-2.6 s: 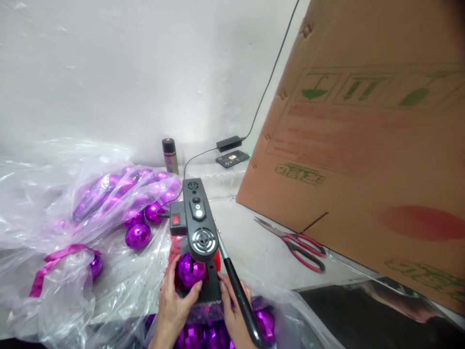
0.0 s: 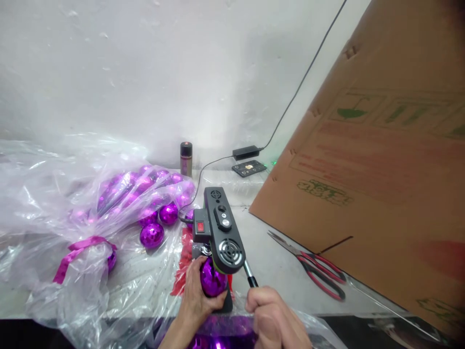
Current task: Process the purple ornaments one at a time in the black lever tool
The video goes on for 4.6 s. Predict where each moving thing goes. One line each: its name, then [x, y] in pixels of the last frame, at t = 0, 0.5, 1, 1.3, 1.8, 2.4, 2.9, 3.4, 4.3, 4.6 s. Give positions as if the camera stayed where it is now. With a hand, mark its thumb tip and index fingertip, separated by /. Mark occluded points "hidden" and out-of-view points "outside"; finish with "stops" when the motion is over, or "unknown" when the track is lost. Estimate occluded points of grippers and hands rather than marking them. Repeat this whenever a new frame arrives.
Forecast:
purple faceted ball ornament: [152, 236] [152, 236] [152, 236] [152, 236] [152, 236] [152, 236] [152, 236] [152, 236] [163, 248] [194, 273]
black and silver tool lever: hidden hidden hidden [256, 290] [255, 289] [249, 290] [267, 291] [260, 285] [261, 292] [263, 289]

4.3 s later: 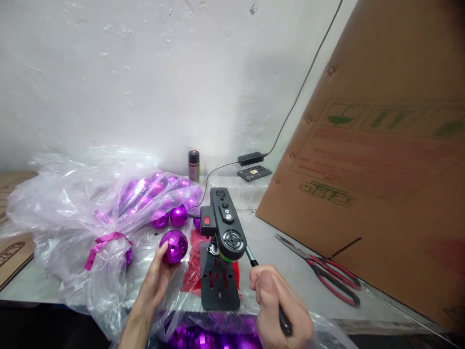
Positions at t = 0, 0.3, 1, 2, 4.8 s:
purple faceted ball ornament: [174, 246] [203, 271] [213, 273] [202, 270] [222, 275]
left hand: [169, 240]/[173, 237] [203, 271]/[193, 256] [215, 284]/[204, 255] [206, 273]/[194, 253] [224, 282]/[212, 259]

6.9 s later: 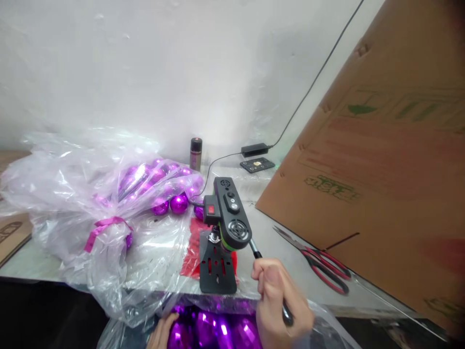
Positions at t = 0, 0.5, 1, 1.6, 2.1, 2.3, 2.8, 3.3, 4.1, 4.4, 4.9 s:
purple faceted ball ornament: [179, 203] [179, 204] [179, 225] [211, 261] [216, 262] [210, 261] [209, 260] [221, 262] stops
black and silver tool lever: [267, 275] [268, 270] [270, 264] [273, 271] [274, 271] [274, 271] [274, 273] [274, 273] [261, 266] stops

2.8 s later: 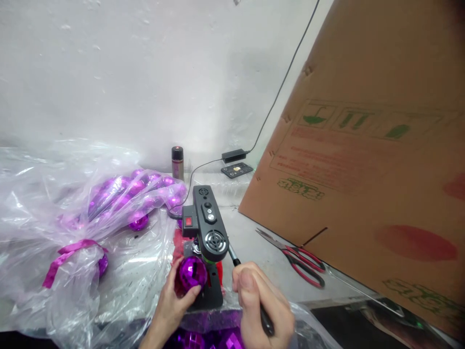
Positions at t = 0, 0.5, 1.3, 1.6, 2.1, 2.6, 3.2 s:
purple faceted ball ornament: [193, 274] [205, 275] stops
black and silver tool lever: [248, 284] [248, 284] [238, 277] stops
left hand: [194, 281]/[183, 258] [208, 282]/[195, 256] [210, 288]/[197, 257] stops
right hand: [243, 272]/[238, 302] [243, 272]/[237, 302] [245, 285]/[236, 316] [244, 287]/[232, 316] [247, 291]/[233, 316] [249, 293]/[240, 321] [245, 284]/[234, 311]

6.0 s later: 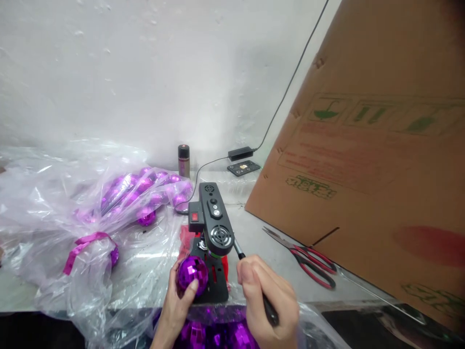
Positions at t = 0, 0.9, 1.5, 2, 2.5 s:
purple faceted ball ornament: [193, 275] [210, 270] stops
left hand: [192, 276]/[187, 261] [217, 281]/[204, 251] stops
right hand: [244, 266]/[243, 298] [245, 267]/[244, 296] [248, 282]/[240, 308] stops

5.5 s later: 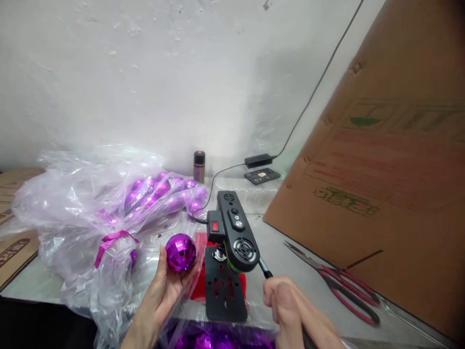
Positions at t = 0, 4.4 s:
purple faceted ball ornament: [181, 253] [225, 281]
left hand: [169, 243]/[183, 243] [227, 297]/[212, 265]

